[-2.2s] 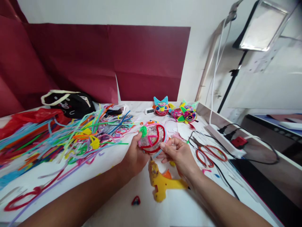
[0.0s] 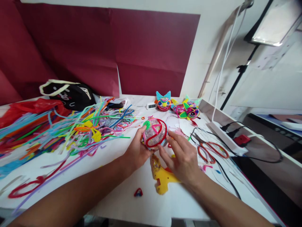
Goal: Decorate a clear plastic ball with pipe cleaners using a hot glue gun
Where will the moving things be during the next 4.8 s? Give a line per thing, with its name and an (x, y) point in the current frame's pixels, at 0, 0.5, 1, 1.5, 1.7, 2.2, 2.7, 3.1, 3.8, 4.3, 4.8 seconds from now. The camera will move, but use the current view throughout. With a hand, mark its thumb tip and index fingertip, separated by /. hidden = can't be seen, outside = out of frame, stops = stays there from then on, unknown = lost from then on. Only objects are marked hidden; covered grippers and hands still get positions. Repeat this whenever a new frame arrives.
right hand: (161, 146)/(165, 138) (161, 145)/(163, 137) (165, 142)/(163, 136) (166, 141)/(165, 136) (166, 139)/(165, 135) (167, 139)/(166, 133) (170, 136)/(166, 131) (172, 135)/(167, 128) (173, 135)/(167, 128) (173, 135)/(167, 128) (174, 137)/(168, 129)

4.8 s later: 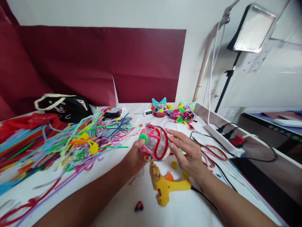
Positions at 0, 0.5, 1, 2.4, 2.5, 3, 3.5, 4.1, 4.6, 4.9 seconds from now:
yellow hot glue gun: (164, 185) (164, 185) (164, 185) (164, 185) (164, 185) (164, 185) (164, 185) (183, 187) (185, 167) (183, 166)
light blue pipe cleaner: hidden hidden hidden (169, 130) (169, 129) (172, 120) (173, 130) (165, 124) (171, 130) (174, 134)
left hand: (148, 139)/(154, 130) (148, 138)/(155, 131) (147, 138)/(156, 132) (153, 150)/(147, 126) (153, 151)/(147, 126) (158, 159)/(150, 127) (160, 164)/(155, 132) (157, 154)/(150, 127) (158, 158)/(153, 132) (157, 160)/(155, 134)
right hand: (171, 144)/(164, 137) (171, 144)/(166, 134) (173, 143)/(167, 134) (177, 138)/(173, 134) (177, 138)/(173, 133) (197, 135)/(196, 134) (183, 192)/(167, 173) (198, 192)/(182, 179) (190, 175)/(181, 164) (188, 174)/(181, 164)

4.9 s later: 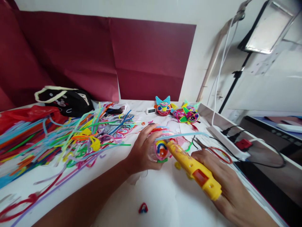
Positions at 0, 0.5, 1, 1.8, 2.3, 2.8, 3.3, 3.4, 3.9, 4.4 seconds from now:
yellow hot glue gun: (193, 169) (191, 168) (194, 167) (192, 165) (195, 163) (190, 164) (199, 162) (199, 162) (203, 163) (205, 164)
light blue pipe cleaner: (182, 134) (182, 137) (183, 136) (179, 133) (179, 131) (179, 132) (179, 130) (178, 129) (177, 128) (173, 124)
left hand: (162, 160)/(162, 133) (161, 159)/(162, 135) (162, 158)/(161, 134) (161, 156)/(161, 131) (160, 156)/(160, 131) (162, 156)/(161, 132) (162, 155)/(159, 130) (162, 156)/(160, 130) (162, 157)/(159, 130) (163, 156)/(156, 127)
right hand: (197, 178)/(189, 166) (193, 177)/(188, 169) (196, 177)/(193, 173) (196, 175)/(192, 172) (198, 173)/(197, 172) (193, 173)/(191, 172) (202, 173)/(199, 174) (202, 173)/(200, 174) (204, 173)/(202, 174) (204, 173)/(200, 169)

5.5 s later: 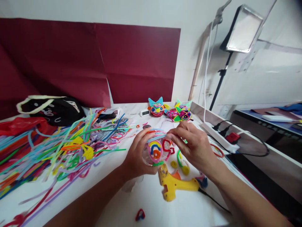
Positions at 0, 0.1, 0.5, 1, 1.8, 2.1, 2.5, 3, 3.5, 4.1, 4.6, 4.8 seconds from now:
light blue pipe cleaner: (159, 137) (159, 136) (157, 133) (160, 134) (160, 135) (160, 135) (160, 135) (161, 135) (161, 134) (158, 137) (156, 130) (156, 128)
left hand: (160, 163)/(155, 136) (160, 163)/(155, 136) (161, 163)/(151, 134) (160, 162)/(154, 137) (159, 160)/(154, 137) (160, 161)/(154, 138) (160, 161)/(152, 137) (160, 162)/(151, 136) (160, 164)/(149, 134) (161, 172)/(140, 131) (159, 165)/(137, 124) (158, 161)/(137, 123)
right hand: (168, 136)/(168, 137) (169, 134)/(168, 137) (167, 130)/(166, 134) (168, 133)/(169, 139) (168, 135)/(171, 142) (167, 138)/(172, 141) (168, 139)/(173, 139) (169, 140)/(173, 140) (170, 140)/(172, 140) (171, 142)/(170, 139) (169, 139)/(171, 141) (169, 138)/(170, 139)

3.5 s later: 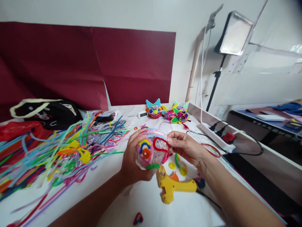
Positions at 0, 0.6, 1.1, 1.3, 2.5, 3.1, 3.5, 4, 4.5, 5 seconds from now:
light blue pipe cleaner: (158, 136) (155, 139) (154, 132) (153, 130) (160, 131) (159, 130) stops
left hand: (158, 166)/(146, 137) (159, 174)/(137, 133) (157, 167)/(134, 127) (156, 163)/(134, 125) (148, 155)/(134, 126) (148, 156)/(135, 127) (149, 156)/(136, 128) (149, 152)/(138, 129) (149, 153)/(140, 130) (149, 154)/(142, 133)
right hand: (167, 141)/(170, 141) (168, 144)/(168, 140) (167, 141)/(168, 142) (166, 140)/(167, 141) (166, 140)/(168, 141) (164, 141)/(166, 139) (164, 140)/(160, 139) (164, 138)/(161, 141) (166, 138)/(163, 137) (167, 138)/(163, 138)

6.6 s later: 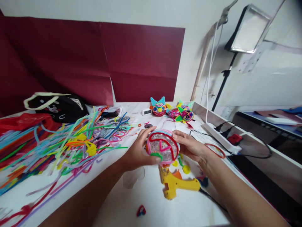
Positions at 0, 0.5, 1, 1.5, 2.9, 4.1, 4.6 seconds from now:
clear plastic ball decorated with pipe cleaners: (162, 148) (161, 155) (162, 159) (162, 157) (154, 144) (153, 142) (145, 132)
yellow hot glue gun: (172, 183) (172, 183) (172, 183) (172, 183) (171, 181) (219, 145) (187, 129)
light blue pipe cleaner: (166, 132) (164, 139) hidden hidden hidden hidden hidden
left hand: (161, 161)/(157, 128) (160, 174)/(161, 131) (159, 180)/(166, 140) (160, 178)/(166, 141) (142, 154)/(147, 124) (148, 158)/(148, 124) (140, 151)/(141, 117)
right hand: (171, 136)/(172, 138) (167, 141)/(170, 142) (165, 142)/(169, 144) (167, 140)/(169, 144) (182, 188)/(169, 176) (222, 164)/(196, 159) (185, 144)/(180, 143)

